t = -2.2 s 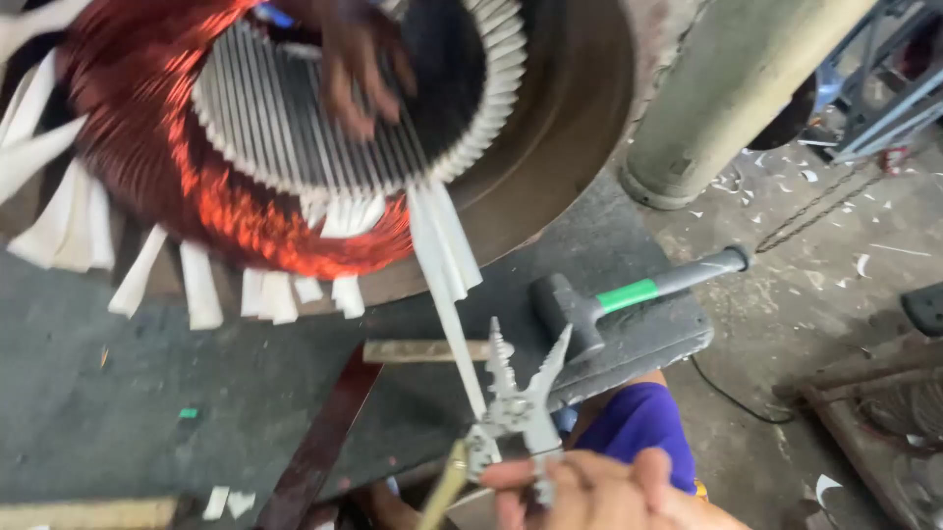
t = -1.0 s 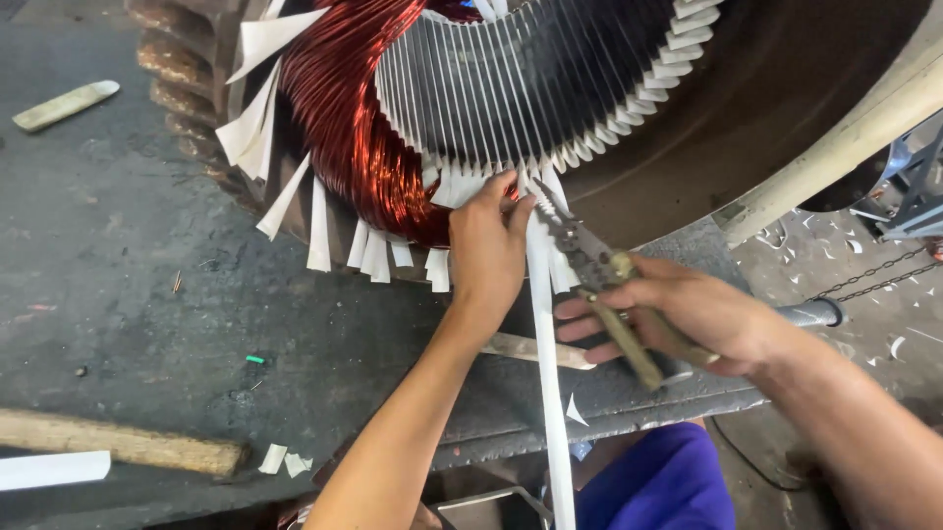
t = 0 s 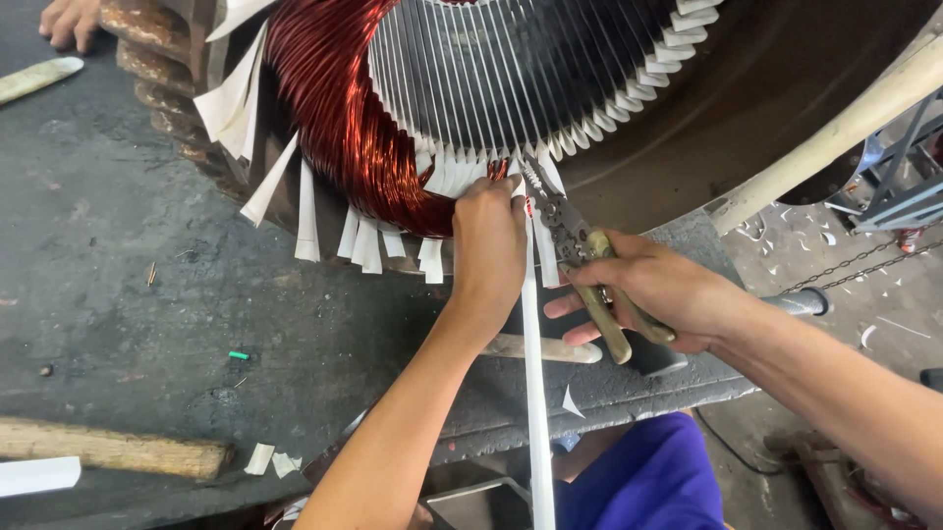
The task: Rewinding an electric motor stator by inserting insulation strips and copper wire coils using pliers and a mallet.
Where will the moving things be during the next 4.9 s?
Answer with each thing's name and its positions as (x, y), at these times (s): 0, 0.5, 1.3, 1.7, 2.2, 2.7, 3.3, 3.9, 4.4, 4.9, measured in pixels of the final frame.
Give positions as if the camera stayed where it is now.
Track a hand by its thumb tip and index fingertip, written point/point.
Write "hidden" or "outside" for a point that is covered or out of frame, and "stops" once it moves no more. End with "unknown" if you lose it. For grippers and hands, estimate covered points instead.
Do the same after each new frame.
pliers with beige handles: (584, 253) (580, 266) (578, 306) (593, 367) (627, 458) (725, 506) (685, 461) (607, 372) stops
long white insulation strip: (533, 353) (533, 353) (533, 353) (533, 353) (533, 353) (533, 353) (533, 353) (560, 365) (537, 353) (554, 357)
short white insulation strip: (544, 243) (543, 241) (541, 229) (545, 236) (565, 264) (577, 302) (577, 302) (577, 302) (568, 335) (571, 361)
left hand: (514, 205)/(519, 176) (522, 202)/(522, 183) (510, 194)/(500, 169) (533, 196)/(500, 172) (538, 203)/(501, 179) (540, 206)/(497, 178) (537, 209)/(498, 181) (522, 206)/(496, 179) (512, 201)/(496, 179) (524, 197)/(513, 193)
right hand: (569, 272)/(563, 264) (559, 274)/(555, 264) (553, 321)/(566, 271) (579, 400)/(591, 322) (617, 512)/(626, 420) (772, 492)/(762, 392) (598, 326)/(599, 292) (536, 184)/(545, 184) (535, 218)/(539, 203) (536, 227)/(535, 208)

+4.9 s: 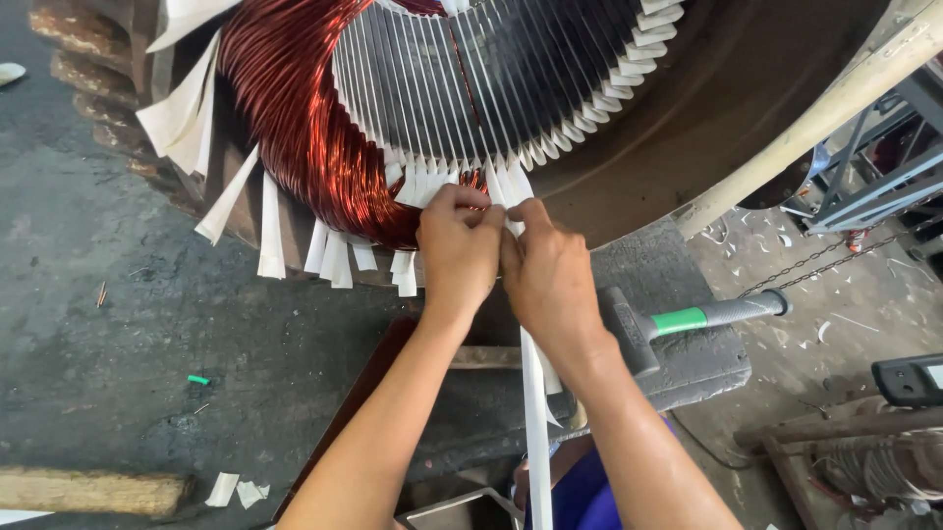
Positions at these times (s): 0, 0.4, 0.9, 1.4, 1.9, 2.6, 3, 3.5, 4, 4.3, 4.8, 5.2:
long white insulation strip: (532, 368) (544, 389) (535, 356) (539, 349) (537, 349) (538, 348) (534, 344) (516, 325) (519, 317) (528, 308) (515, 287) (515, 287)
short white insulation strip: (550, 375) hidden hidden hidden hidden hidden hidden hidden hidden hidden (524, 232) (524, 232)
left hand: (498, 208)/(487, 204) (489, 205)/(478, 205) (473, 187)/(470, 189) (457, 187)/(457, 193) (457, 190)/(458, 198) (453, 199)/(461, 194) (454, 196)/(459, 194) (457, 186)/(458, 200) (456, 192)/(455, 196) (455, 192)/(455, 199) (458, 197)/(459, 194) (457, 200)/(459, 195)
right hand: (511, 237)/(509, 219) (495, 229)/(494, 216) (492, 198)/(498, 208) (489, 184)/(498, 195) (490, 187)/(501, 194) (499, 196)/(505, 201) (496, 194)/(504, 200) (492, 189)/(500, 199) (492, 180)/(499, 192) (491, 170)/(496, 180) (529, 206)/(535, 209) (520, 157)/(516, 141)

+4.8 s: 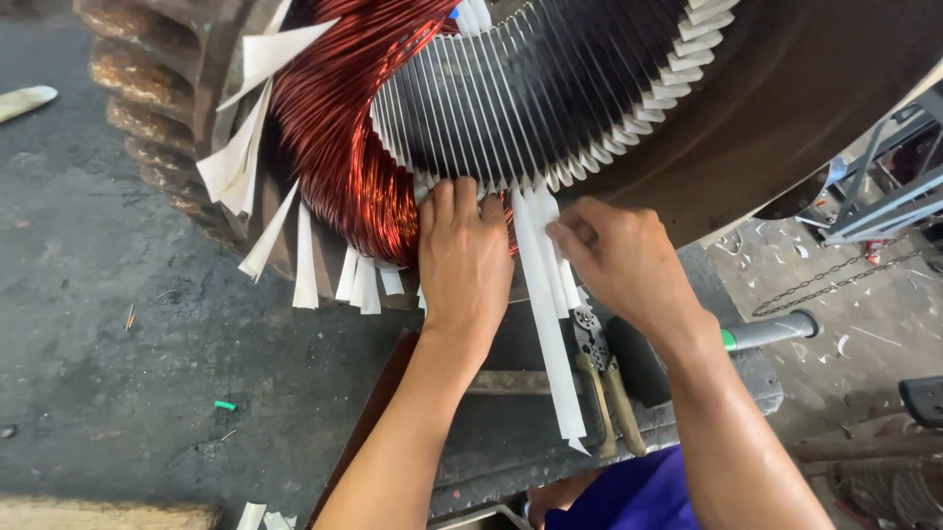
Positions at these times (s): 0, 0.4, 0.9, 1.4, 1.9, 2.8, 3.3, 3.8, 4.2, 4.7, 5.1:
pliers with beige handles: (600, 368) (600, 368) (600, 368) (600, 368) (600, 368) (666, 397) (713, 406) (610, 303) (566, 289) (554, 293) (574, 379)
short white insulation strip: hidden hidden hidden hidden hidden hidden hidden hidden hidden (513, 201) (520, 229)
left hand: (486, 218)/(487, 215) (485, 221)/(487, 216) (482, 226)/(485, 208) (505, 243)/(506, 223) (465, 318)/(468, 282) (543, 346)/(543, 342) (701, 318)/(698, 355) (499, 228)/(494, 203) (499, 231)/(499, 207) (496, 231)/(489, 216) (482, 234)/(484, 217)
right hand: (560, 229)/(564, 231) (554, 181)/(548, 164) (676, 300)/(663, 291) (672, 304)/(661, 297) (668, 305)/(659, 297) (721, 442)/(695, 387) (670, 498)/(648, 389) (583, 327)/(550, 278) (537, 313)/(528, 266) (525, 307)/(535, 269) (536, 394)/(528, 351)

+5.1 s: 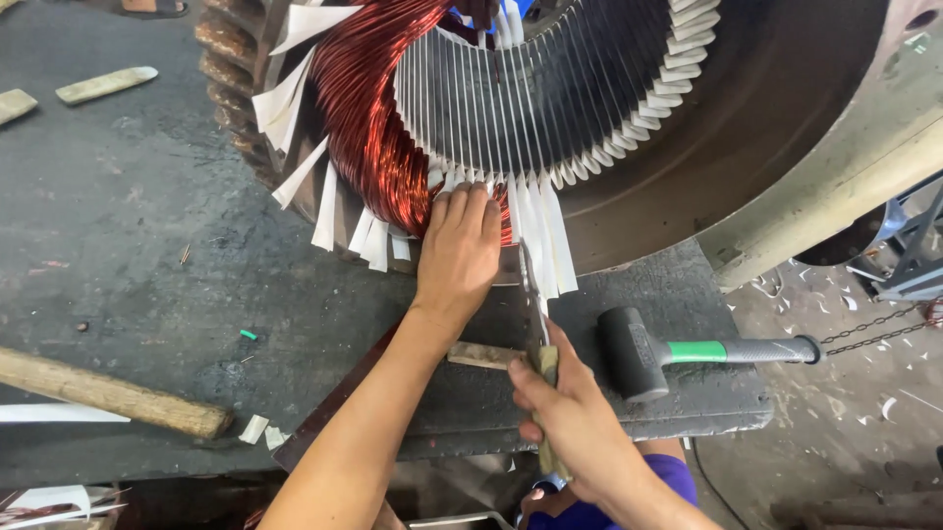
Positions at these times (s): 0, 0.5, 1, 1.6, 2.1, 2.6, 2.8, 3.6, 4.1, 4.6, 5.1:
pliers with beige handles: (539, 346) (565, 462) (697, 300) (663, 285) (659, 285) (675, 291) stops
long curled white insulation strip: hidden hidden hidden hidden hidden (74, 136) (249, 251) (356, 307) (385, 332) (489, 433) (461, 445)
left hand: (483, 220)/(488, 206) (479, 223)/(485, 210) (526, 342)/(493, 334) outside unknown
right hand: (509, 361)/(509, 326) (579, 523)/(552, 462) (686, 322)/(690, 283) (673, 291)/(664, 298) (653, 286)/(654, 284) (555, 372)/(564, 337) (550, 390)/(558, 361) (583, 363)/(582, 334) (612, 313)/(622, 282) (509, 302)/(518, 264) (542, 456)/(523, 458)

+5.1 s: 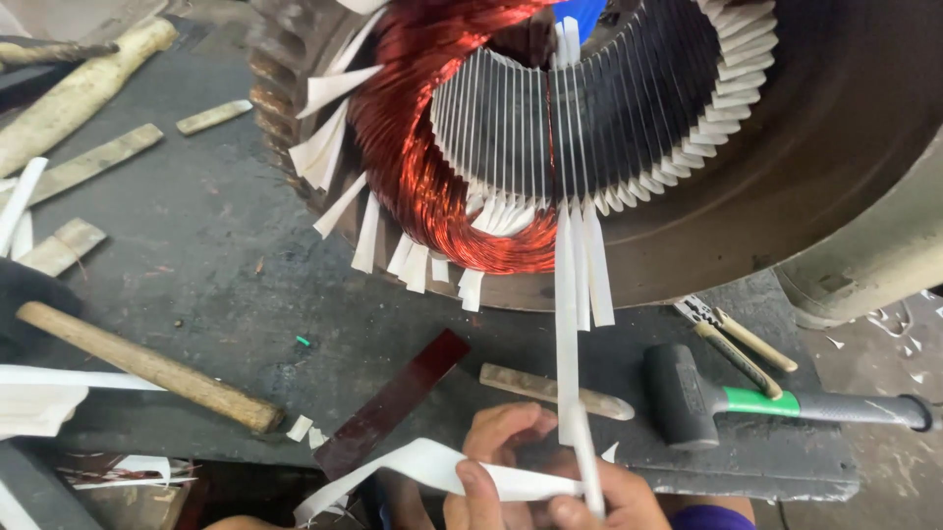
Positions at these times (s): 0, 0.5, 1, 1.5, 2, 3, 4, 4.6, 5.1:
long curled white insulation strip: (479, 476) (640, 450) (631, 355) (579, 350) (598, 408) (555, 305) (557, 257) (569, 245) (640, 367)
left hand: (467, 467)/(538, 418) (667, 484)/(647, 427) (619, 343)/(628, 343) (576, 345)/(582, 319) (602, 360)/(589, 348) (547, 300)/(547, 319) (532, 247)/(551, 277) (552, 296)/(535, 218) (540, 294)/(535, 214)
right hand: (563, 498)/(547, 495) (667, 470)/(666, 472) (644, 384)/(636, 344) (581, 386)/(574, 350) (603, 400)/(599, 382) (557, 325)/(566, 322) (548, 253)/(554, 239) (561, 234)/(571, 241) (560, 220)/(567, 222)

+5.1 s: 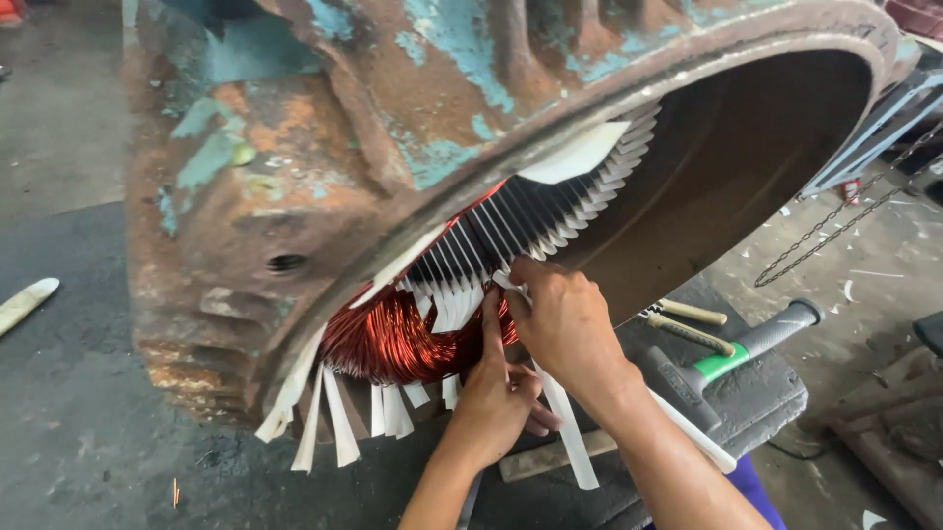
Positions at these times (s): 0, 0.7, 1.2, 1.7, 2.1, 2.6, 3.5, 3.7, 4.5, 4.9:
long curled white insulation strip: (656, 405) (648, 419) (651, 434) (640, 448) (642, 443) (514, 297) (606, 474) (603, 473) (598, 485) (589, 473)
left hand: (536, 377)/(487, 294) (537, 374)/(487, 295) (532, 386)/(491, 304) (520, 370)/(487, 304) (530, 381)/(494, 315) (528, 369)/(555, 358) (544, 363)/(551, 355) (539, 362)/(548, 355) (533, 366)/(549, 352) (533, 368)/(553, 360)
right hand: (514, 292)/(518, 288) (514, 290)/(518, 294) (510, 297)/(513, 288) (505, 293)/(509, 291) (505, 288)/(508, 293) (502, 290)/(512, 287) (500, 291)/(512, 291) (500, 290)/(510, 291) (512, 312)/(521, 310) (512, 308)/(524, 310)

